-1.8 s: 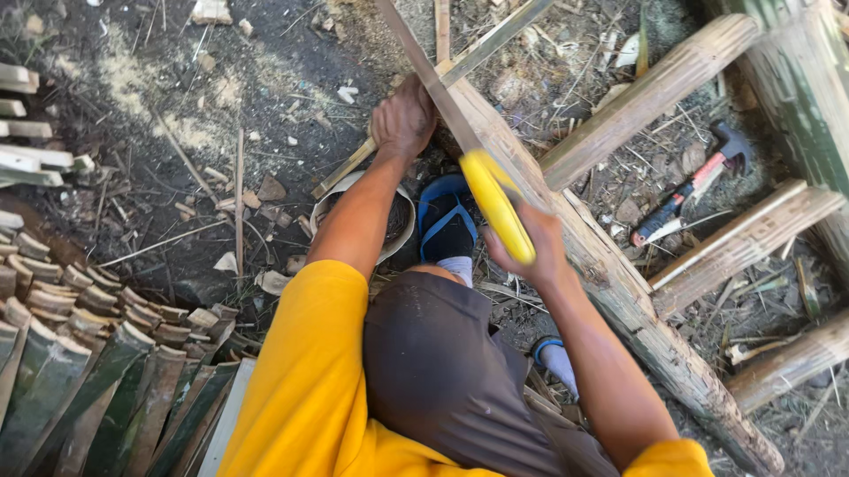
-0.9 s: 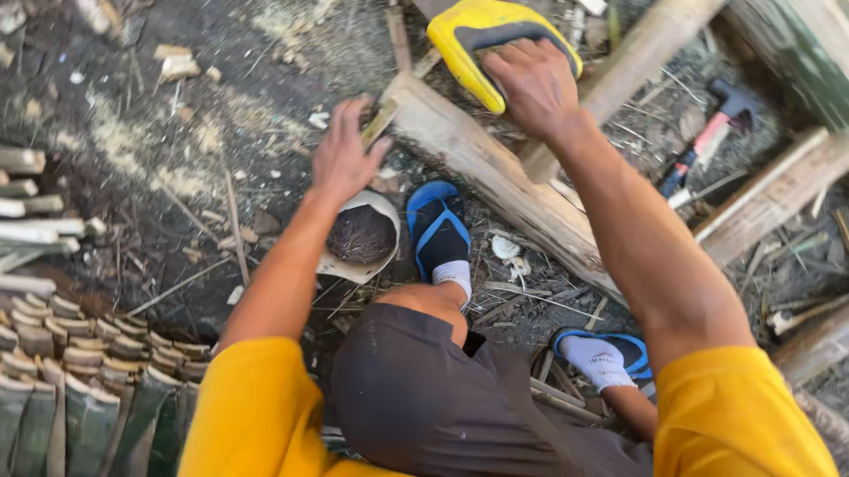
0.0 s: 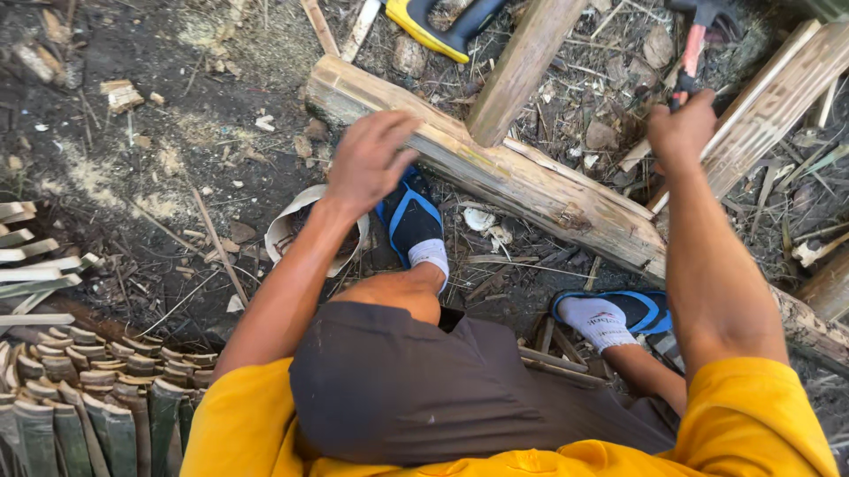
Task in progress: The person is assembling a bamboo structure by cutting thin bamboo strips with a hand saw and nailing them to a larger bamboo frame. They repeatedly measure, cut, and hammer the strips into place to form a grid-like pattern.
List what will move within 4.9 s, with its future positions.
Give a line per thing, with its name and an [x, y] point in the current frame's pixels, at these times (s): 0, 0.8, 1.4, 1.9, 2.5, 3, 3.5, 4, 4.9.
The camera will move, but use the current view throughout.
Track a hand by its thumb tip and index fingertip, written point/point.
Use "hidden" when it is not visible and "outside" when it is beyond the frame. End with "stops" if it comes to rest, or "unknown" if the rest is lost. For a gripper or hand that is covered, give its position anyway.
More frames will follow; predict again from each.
claw hammer with red and black handle: [691, 60] [450, 170] [495, 183] [494, 184] [481, 182] [370, 188] [377, 216] [496, 184] [462, 186]
thin bamboo strip: [424, 135] [391, 130] [391, 130] [386, 132] [381, 138] [372, 146] [366, 150] [352, 168] [352, 168]
left hand: [414, 157]/[417, 122] [341, 226]/[341, 228] [350, 159]/[350, 148] [371, 122]/[373, 116] [372, 123]/[372, 117] [370, 123]/[370, 117] [372, 125]/[372, 117] [335, 200]/[333, 197] [360, 160]/[366, 145]
right hand: [660, 111]/[688, 104] [465, 186]/[470, 158] [502, 195]/[507, 185] [502, 198]/[508, 183] [496, 201]/[503, 180] [407, 191]/[404, 156] [410, 219]/[411, 181] [494, 199]/[512, 182] [467, 205]/[477, 183]

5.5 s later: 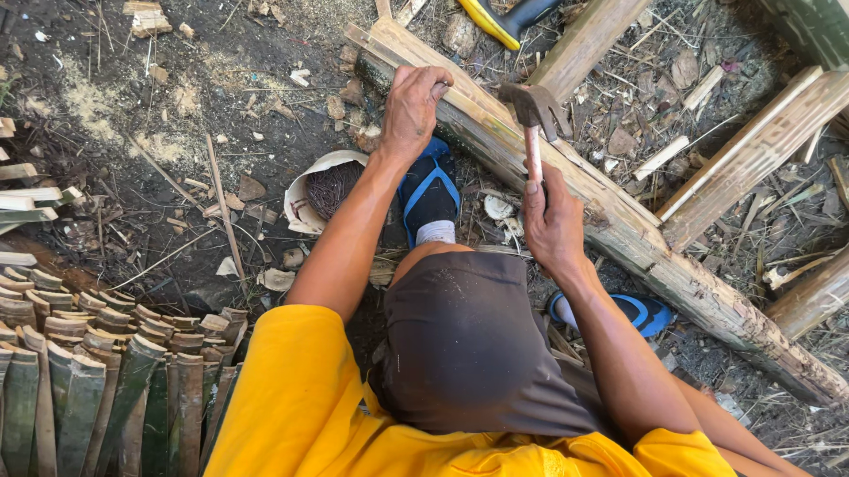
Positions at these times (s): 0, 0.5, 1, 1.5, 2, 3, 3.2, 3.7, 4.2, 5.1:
claw hammer with red and black handle: [533, 156] [515, 156] [505, 159] [484, 142] [521, 129] [528, 137] [528, 136] [533, 139] [556, 148] [584, 180]
thin bamboo strip: [448, 94] [456, 96] [457, 96] [450, 97] [450, 101] [441, 91] [441, 91] [442, 88] [434, 79] [433, 74]
left hand: [446, 87]/[450, 81] [448, 89]/[450, 81] [447, 93]/[452, 85] [443, 93]/[448, 82] [443, 98]/[446, 89] [351, 199]/[343, 197] [352, 198]/[344, 194] [525, 131]/[532, 124] [514, 137]/[520, 130] [507, 136]/[515, 130]
right hand: [531, 179]/[531, 161] [517, 180]/[512, 154] [505, 174]/[503, 146] [491, 153]/[494, 139] [506, 155]/[523, 141] [511, 158]/[523, 145] [512, 158]/[522, 147] [513, 162]/[521, 148] [545, 171]/[549, 155] [573, 215]/[574, 197]

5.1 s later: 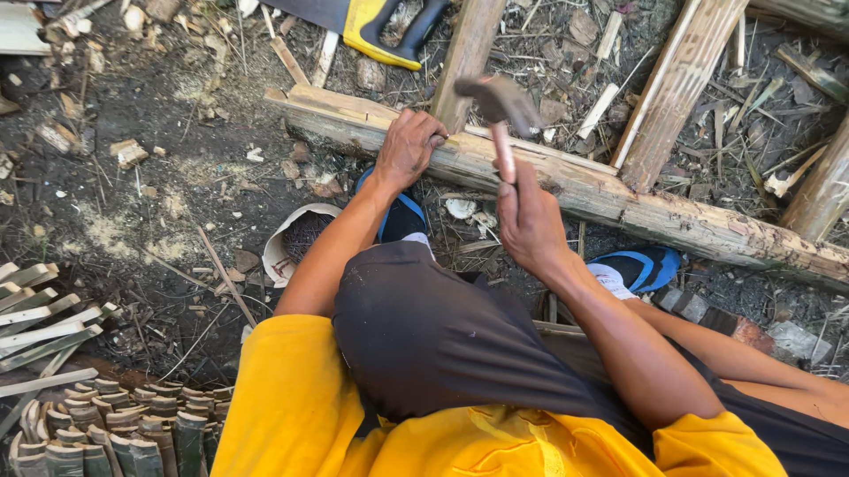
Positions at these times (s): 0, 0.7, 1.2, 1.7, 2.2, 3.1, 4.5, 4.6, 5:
claw hammer with red and black handle: [504, 156] [522, 171] [561, 165] [578, 133] outside outside outside [561, 35] [499, 180]
thin bamboo strip: [365, 119] [364, 119] [422, 94] [478, 70] [473, 78] [475, 85] [495, 32] [491, 43] [488, 53]
left hand: [440, 144]/[444, 137] [415, 136]/[425, 127] unknown
right hand: [507, 190]/[504, 174] [517, 189]/[512, 182] [555, 179]/[547, 172] [572, 142]/[564, 136] outside outside [562, 14]/[569, 14] [556, 57]/[561, 53] [503, 195]/[511, 181]

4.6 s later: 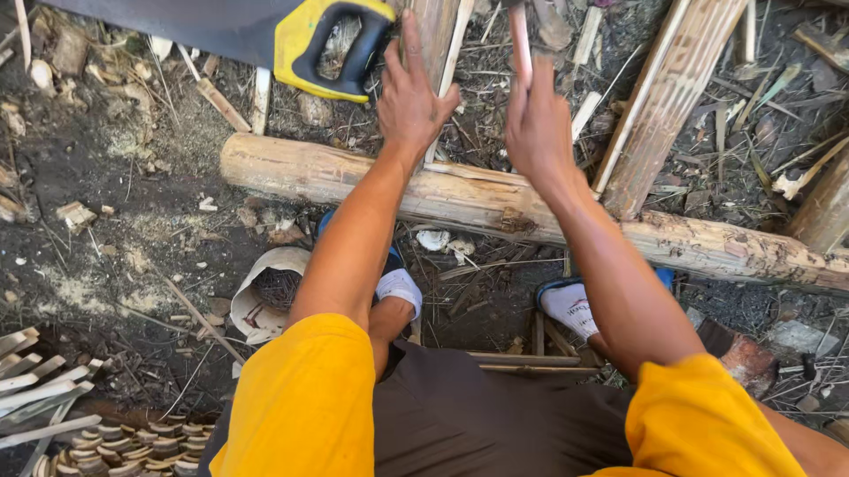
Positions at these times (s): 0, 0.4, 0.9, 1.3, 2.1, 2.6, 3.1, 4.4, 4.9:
claw hammer with red and black handle: [521, 60] [471, 221] [477, 216] [472, 211] [478, 204] [521, 214] [456, 211] [511, 4] [506, 13]
left hand: [455, 92]/[402, 17] [452, 93]/[405, 20] [450, 93]/[405, 23] [451, 94]/[406, 23] [453, 93]/[405, 24] [449, 93]/[399, 24] [448, 94]/[398, 23] outside outside
right hand: [518, 86]/[524, 79] [477, 238]/[484, 221] [479, 228]/[488, 217] [478, 228]/[486, 219] [488, 208]/[479, 212] [506, 214]/[498, 216] [467, 215]/[459, 221] [507, 25]/[518, 28] [506, 37]/[512, 39]

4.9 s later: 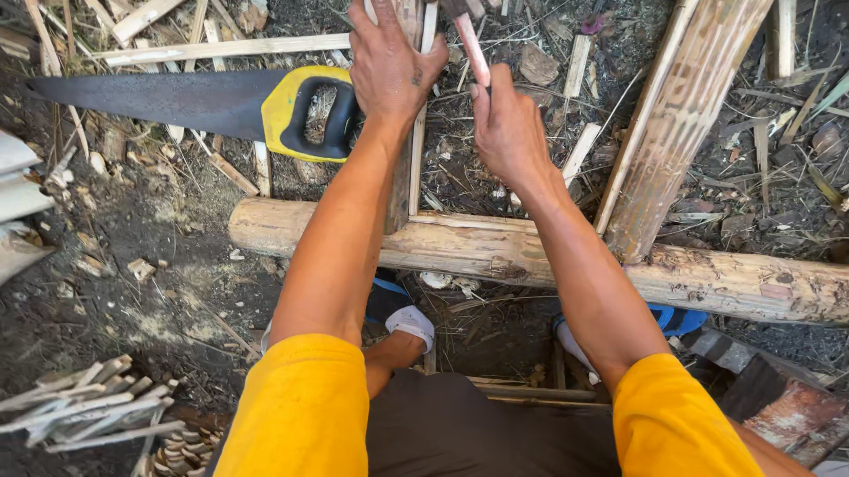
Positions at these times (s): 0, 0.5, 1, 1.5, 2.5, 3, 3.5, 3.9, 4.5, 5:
claw hammer with red and black handle: [476, 64] [524, 94] [614, 132] [473, 102] [480, 109] [482, 195] [557, 178] [495, 176] [474, 189] [472, 196]
thin bamboo strip: [422, 106] [431, 120] [418, 128] [408, 132] [394, 130] [404, 141] [380, 146] [367, 151] [357, 149] [346, 141]
long thin bamboo strip: [232, 49] [232, 49] [232, 49] [232, 49] [232, 49] [232, 49] [232, 49] [232, 49] [232, 49] [216, 194]
left hand: [439, 40]/outside [438, 43]/outside [444, 43]/outside [436, 47]/outside [436, 45]/outside [447, 28]/[401, 20] [446, 21]/[408, 29] [447, 23]/[409, 25] [419, 10]/[398, 20] unknown
right hand: [479, 89]/[488, 89] [525, 103]/[506, 109] [570, 120]/[553, 118] [492, 111]/[477, 115] [490, 111]/[479, 123] [499, 197]/[486, 205] [557, 182]/[545, 187] [491, 184]/[487, 190] [475, 186]/[471, 194] [475, 209]/[496, 182]

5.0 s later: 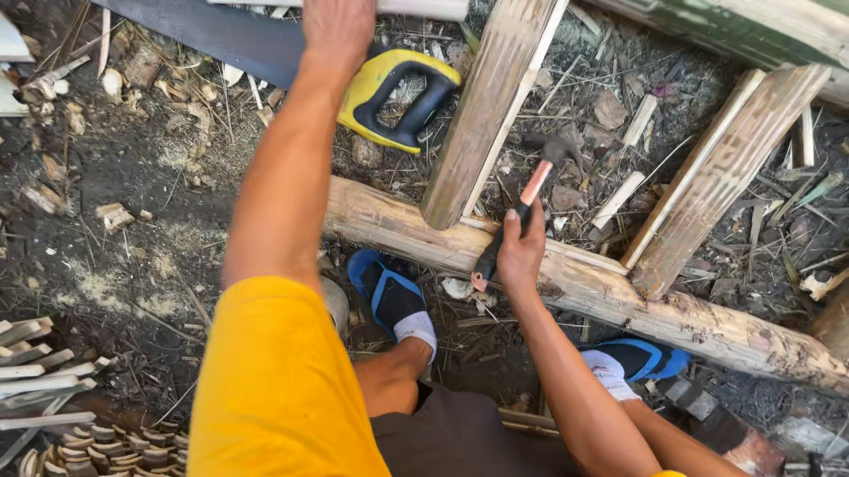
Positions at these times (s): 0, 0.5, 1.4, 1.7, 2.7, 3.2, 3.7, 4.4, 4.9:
claw hammer with red and black handle: [527, 199] [485, 174] stops
long thin bamboo strip: [513, 83] [611, 277] [591, 267] [690, 112] outside outside outside outside [157, 248]
right hand: [513, 216]/[536, 197] [476, 220]/[470, 199] [784, 153]/[770, 170] [724, 134]/[725, 119] [783, 36]/[810, 18] [779, 27]/[807, 12] [785, 29]/[810, 20] [741, 60]/[769, 46] [365, 150]/[342, 130]

